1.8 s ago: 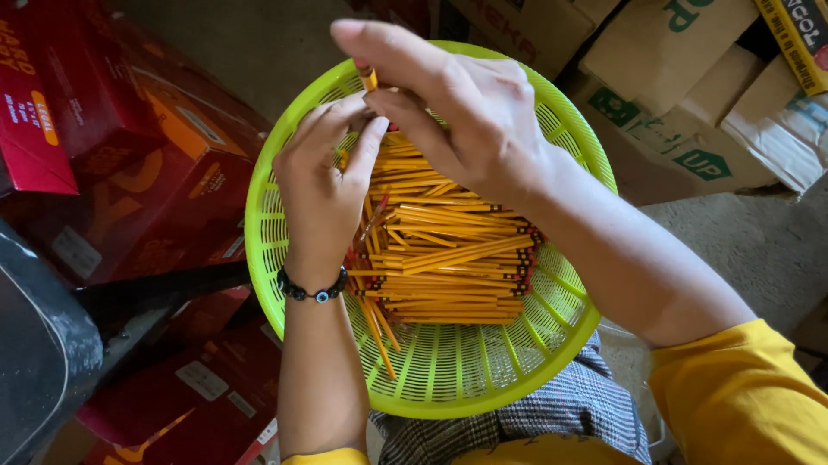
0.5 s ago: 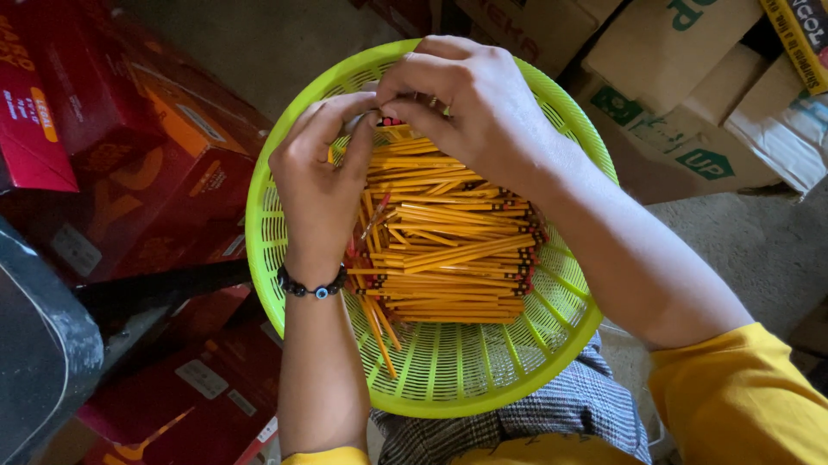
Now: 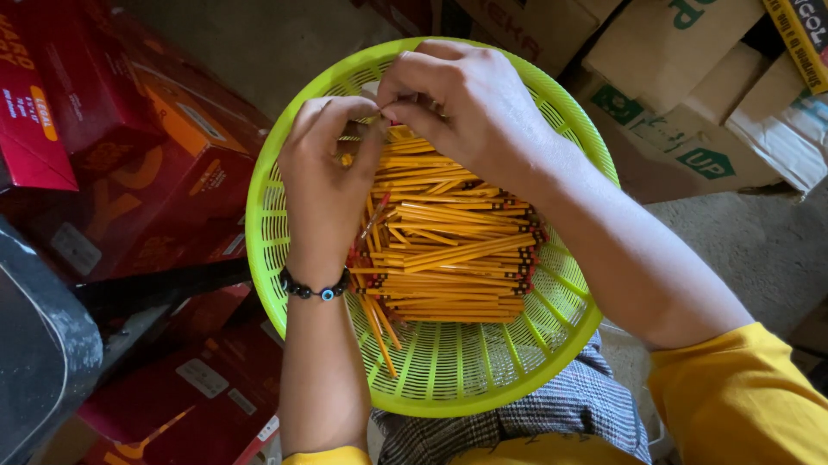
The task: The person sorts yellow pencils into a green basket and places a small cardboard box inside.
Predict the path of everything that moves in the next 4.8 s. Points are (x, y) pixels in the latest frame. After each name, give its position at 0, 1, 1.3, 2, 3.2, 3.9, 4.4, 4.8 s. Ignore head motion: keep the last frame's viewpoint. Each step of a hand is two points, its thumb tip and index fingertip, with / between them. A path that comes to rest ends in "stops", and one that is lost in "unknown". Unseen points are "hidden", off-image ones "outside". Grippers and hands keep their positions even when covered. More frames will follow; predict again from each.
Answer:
yellow Mongol pencil box: (396, 129) (390, 125) (384, 120) (372, 106) (406, 127) stops
yellow pencil with pink eraser: hidden hidden hidden hidden hidden (427, 205) (379, 118) (373, 112)
left hand: (378, 126)/(372, 106) (362, 124)/(362, 103) (360, 120)/(360, 106) (381, 146)/(370, 145) (419, 222)/(412, 220) (409, 232)/(405, 223) (369, 144)/(362, 124) (363, 135)/(352, 114)
right hand: (389, 116)/(394, 99) (395, 118)/(399, 104) (409, 125)/(398, 113) (396, 132)/(384, 111) (450, 212)/(452, 209) (467, 191)/(449, 180) (378, 141)/(383, 109) (375, 127)/(384, 103)

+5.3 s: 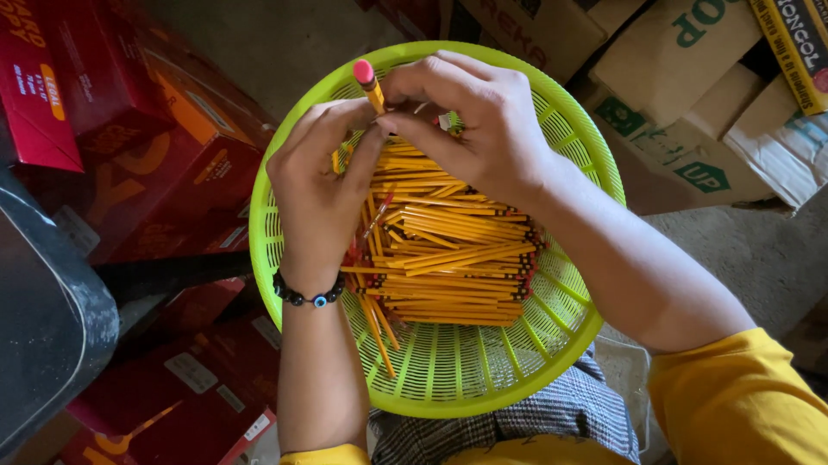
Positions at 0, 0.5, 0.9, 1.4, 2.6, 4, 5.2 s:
yellow Mongol pencil box: (414, 124) (413, 123) (390, 125) (389, 123) (398, 125) (404, 119) (391, 119)
left hand: (379, 125)/(371, 99) (380, 130)/(368, 100) (348, 110)/(348, 89) (353, 86)/(341, 62) (362, 81)/(353, 73) (372, 105)/(369, 94) (371, 111)/(355, 90)
right hand: (389, 121)/(398, 98) (388, 122)/(396, 94) (387, 118)/(392, 95) (382, 114)/(382, 88) (381, 107)/(379, 84) (393, 96)/(386, 77) (399, 136)/(401, 118)

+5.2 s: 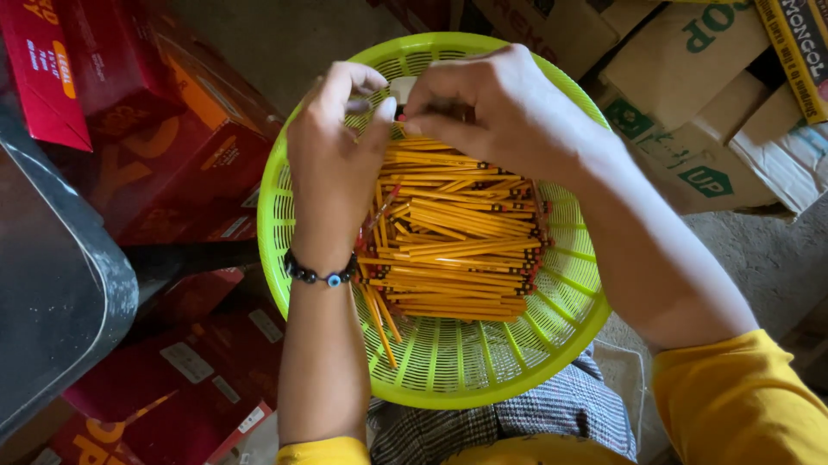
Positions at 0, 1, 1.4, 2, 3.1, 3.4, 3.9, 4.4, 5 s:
yellow pencil with pink eraser: hidden hidden (462, 210) (387, 16) (379, 68) (376, 70) (367, 83) (363, 95) (376, 91)
left hand: (388, 103)/(374, 81) (441, 243)/(444, 238) (428, 232)/(434, 223) (389, 80)/(382, 57) (376, 113)/(369, 89) (374, 110)/(367, 89) (371, 106)/(364, 86) (370, 105)/(367, 86) (384, 102)/(376, 80)
right hand: (417, 129)/(419, 111) (516, 258)/(508, 242) (490, 204)/(480, 190) (387, 3)/outside (381, 74)/(383, 40) (381, 76)/outside (378, 72)/(375, 7) (367, 80)/(363, 64) (381, 90)/(375, 66)

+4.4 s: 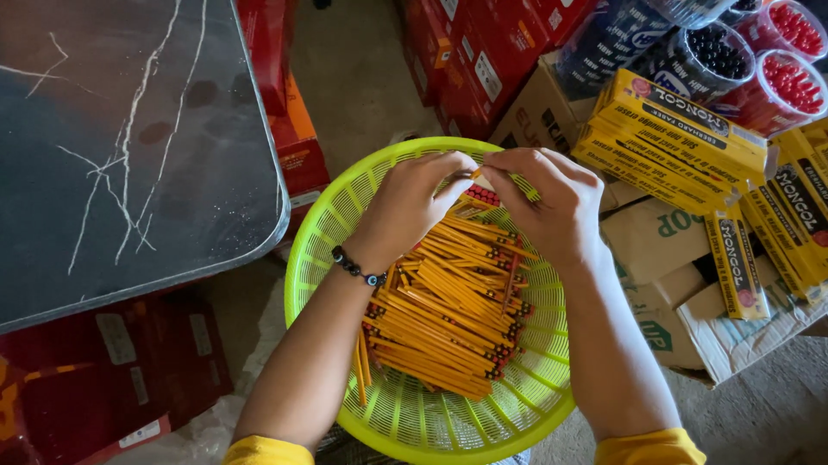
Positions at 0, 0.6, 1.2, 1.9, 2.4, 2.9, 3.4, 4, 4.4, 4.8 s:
right hand: (488, 167)/(495, 158) (490, 177)/(494, 161) (496, 174)/(498, 162) (493, 181)/(500, 166) (491, 184)/(499, 170) (491, 185)/(497, 175) (490, 190)/(486, 177) (488, 188)/(482, 178) (488, 198)/(479, 180) (488, 199)/(478, 183)

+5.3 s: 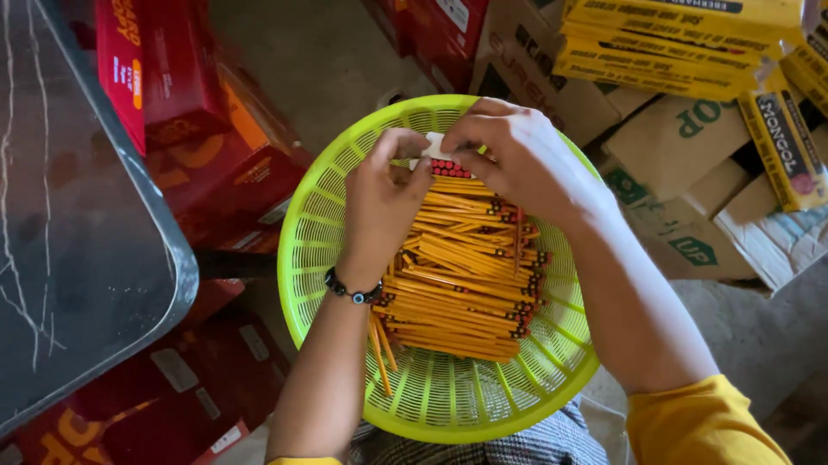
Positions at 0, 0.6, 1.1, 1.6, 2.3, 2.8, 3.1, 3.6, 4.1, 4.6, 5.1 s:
yellow Mongol pencil box: (449, 168) (447, 167) (445, 168) (440, 166) (444, 147) (434, 148) (433, 148) (436, 149) stops
left hand: (431, 161)/(423, 142) (432, 163)/(418, 144) (436, 166)/(418, 142) (450, 166)/(422, 142) (414, 142)/(411, 109) (409, 135)/(409, 118) (408, 136)/(410, 122) (415, 141)/(414, 124) (414, 139)/(404, 114) (414, 138)/(416, 121) (414, 140)/(415, 119)
right hand: (456, 159)/(453, 145) (451, 158)/(447, 144) (452, 160)/(448, 146) (450, 159)/(446, 146) (458, 130)/(461, 105) (463, 130)/(449, 111) (453, 146)/(442, 118) (449, 149)/(442, 123) (445, 147)/(445, 112) (436, 144)/(444, 121) (438, 139)/(444, 124)

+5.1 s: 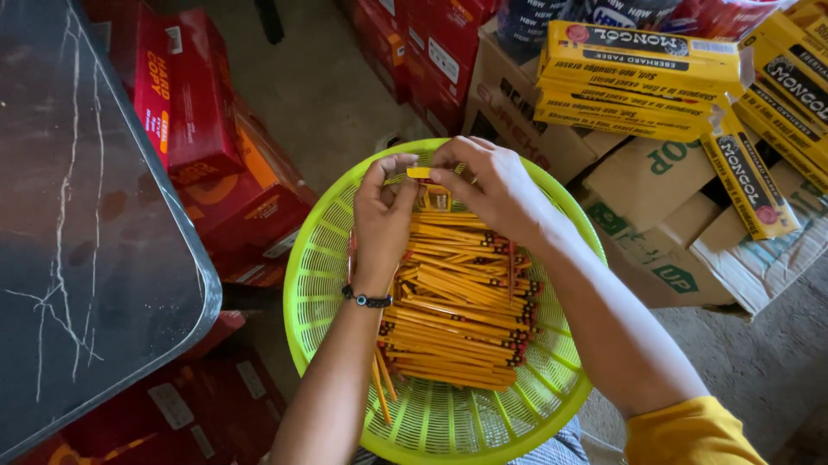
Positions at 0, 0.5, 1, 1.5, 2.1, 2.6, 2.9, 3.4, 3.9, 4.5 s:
yellow Mongol pencil box: (431, 190) (429, 187) (428, 186) (427, 188) (427, 189) (428, 189) (432, 186) (459, 142) (511, 104) (600, 88)
left hand: (413, 177)/(413, 158) (408, 175)/(410, 158) (407, 174)/(409, 159) (404, 175)/(402, 156) (403, 174)/(404, 159) (403, 175)/(405, 162) (409, 174)/(410, 159) (417, 180)/(397, 162) (420, 174)/(400, 140) (506, 155)/(485, 93)
right hand: (434, 176)/(439, 163) (435, 176)/(444, 161) (445, 178)/(442, 156) (434, 176)/(437, 156) (445, 180)/(444, 164) (445, 175)/(443, 165) (436, 196)/(435, 161) (497, 104)/(501, 107) (619, 71)/(624, 61) (725, 88)/(729, 90)

